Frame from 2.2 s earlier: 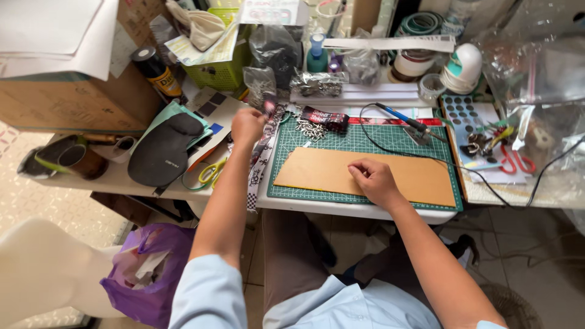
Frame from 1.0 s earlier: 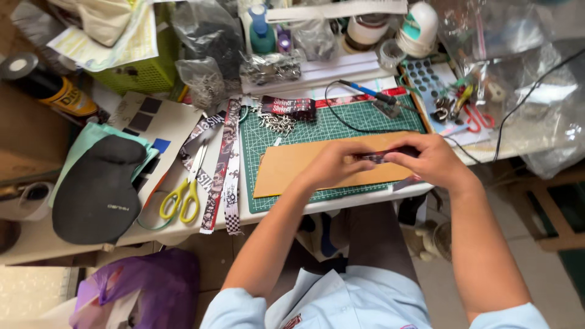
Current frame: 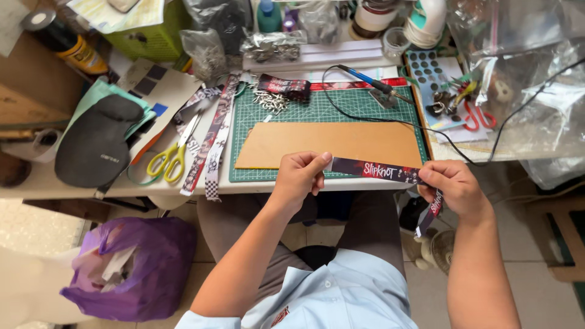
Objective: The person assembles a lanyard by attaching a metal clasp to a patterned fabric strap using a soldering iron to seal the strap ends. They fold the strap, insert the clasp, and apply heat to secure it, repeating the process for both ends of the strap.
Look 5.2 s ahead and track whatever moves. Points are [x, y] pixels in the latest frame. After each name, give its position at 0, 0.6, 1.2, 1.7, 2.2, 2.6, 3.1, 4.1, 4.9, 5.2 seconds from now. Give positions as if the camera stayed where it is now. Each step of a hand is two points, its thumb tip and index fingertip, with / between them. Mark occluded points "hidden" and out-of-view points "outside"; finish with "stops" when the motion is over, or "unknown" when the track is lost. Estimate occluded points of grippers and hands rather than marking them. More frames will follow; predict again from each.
dark patterned Slipknot lanyard strap: [402, 175] [381, 152] [356, 151] [360, 152] [353, 155] [343, 171] [346, 148] [338, 119] [325, 163] [331, 168]
left hand: [327, 153]/[328, 167] [311, 145]/[311, 139] [291, 133]/[290, 133] [287, 135]/[289, 128] [285, 139]/[285, 135] [270, 165]/[271, 158] [265, 149]/[267, 143] [292, 90]/[294, 67] [357, 94]/[362, 79] [359, 90]/[373, 80]
right hand: [425, 173]/[423, 187] [409, 161]/[406, 147] [317, 199]/[319, 188] [322, 203]/[328, 195] [393, 186]/[394, 203] [415, 169]/[424, 170] [432, 143]/[434, 133] [372, 128]/[380, 98] [357, 134]/[356, 127] [382, 133]/[378, 131]

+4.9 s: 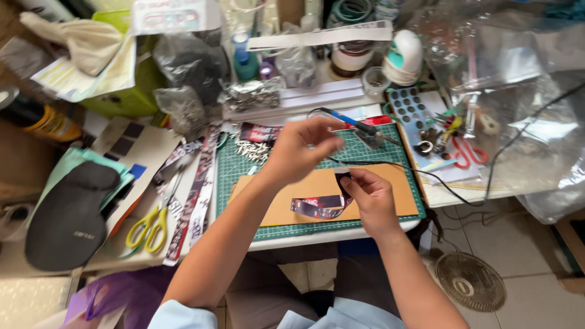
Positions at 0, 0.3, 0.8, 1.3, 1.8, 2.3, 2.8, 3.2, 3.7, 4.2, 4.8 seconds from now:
dark patterned Slipknot lanyard strap: [315, 211] [323, 215] [326, 218] [334, 216] [322, 222] [318, 218] [318, 214] [341, 260] [337, 256] [340, 256] [375, 219]
yellow-handled scissors: [155, 219] [155, 219] [155, 219] [159, 217] [163, 215] [150, 216] [272, 243] [307, 265] [302, 261] [253, 242] [297, 191]
left hand: [341, 145]/[345, 129] [343, 129]/[356, 118] [349, 124]/[351, 117] [350, 125]/[357, 117] [153, 236]/[150, 227] [148, 231]/[147, 225] [292, 261]/[272, 241] [311, 304]/[299, 271] [306, 298]/[293, 271] [286, 255]/[268, 237] [310, 221]/[303, 200]
right hand: [346, 179]/[344, 172] [371, 174]/[368, 171] [375, 173]/[370, 171] [372, 174]/[371, 175] [333, 166]/[330, 163] [341, 171]/[334, 169] [335, 187]/[330, 183] [337, 233]/[330, 229] [330, 232]/[323, 225] [337, 204]/[332, 201] [441, 191]/[441, 200]

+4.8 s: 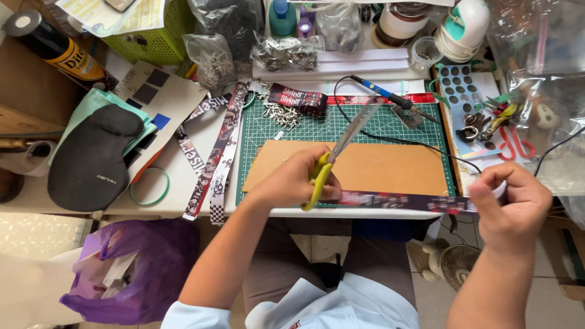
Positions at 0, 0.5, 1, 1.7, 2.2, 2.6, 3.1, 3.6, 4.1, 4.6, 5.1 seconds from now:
dark patterned Slipknot lanyard strap: [407, 202] [388, 205] [396, 198] [382, 225] [378, 226] [379, 227] [377, 226] [402, 223] [401, 232] [406, 230] [399, 187]
yellow-handled scissors: [329, 163] [313, 160] [326, 221] [349, 225] [345, 225] [344, 224] [345, 222] [180, 170] [191, 159] stops
blue-handled soldering iron: [391, 97] [391, 97] [391, 97] [391, 97] [391, 97] [391, 97] [391, 97] [391, 97] [391, 97] [398, 101] [399, 111]
left hand: [336, 195]/[331, 173] [339, 186]/[324, 158] [332, 249]/[324, 214] [345, 250]/[335, 226] [335, 245]/[330, 226] [331, 248]/[330, 228] [338, 250]/[332, 231] [191, 183]/[172, 163] [175, 172]/[173, 156] [379, 100]/[389, 93] [379, 124]/[383, 106]
right hand: [487, 181]/[483, 191] [378, 185]/[373, 176] [403, 193]/[408, 181] [396, 198]/[394, 186] [392, 199]/[390, 185] [390, 195]/[388, 183] [380, 191]/[377, 181] [408, 177]/[407, 170] [418, 189]/[411, 192] [436, 191]/[429, 195] [436, 147]/[428, 146]

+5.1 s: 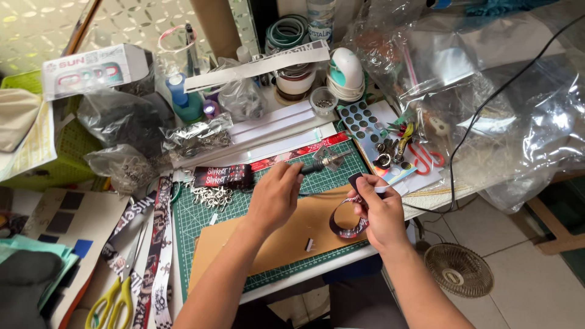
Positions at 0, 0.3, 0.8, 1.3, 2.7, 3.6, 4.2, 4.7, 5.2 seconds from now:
dark patterned Slipknot lanyard strap: [346, 228] [346, 219] [356, 218] [356, 218] [357, 218] [351, 221] [333, 229] [341, 223] [343, 227]
blue-handled soldering iron: [311, 168] [315, 179] [326, 188] [326, 188] [327, 191] [322, 186] [296, 164] [318, 183] [324, 188]
left hand: [304, 178]/[300, 162] [312, 193]/[310, 175] [318, 199]/[321, 185] [320, 200]/[321, 185] [318, 202]/[323, 188] [317, 196]/[323, 194] [305, 182]/[302, 178] [315, 196]/[314, 181] [318, 201]/[319, 186]
right hand: [362, 181]/[357, 181] [366, 181]/[363, 179] [375, 183]/[373, 182] [375, 184]/[374, 183] [372, 185]/[370, 182] [368, 186]/[365, 183] [379, 175]/[366, 190] [367, 183]/[365, 175] [368, 184]/[364, 179]

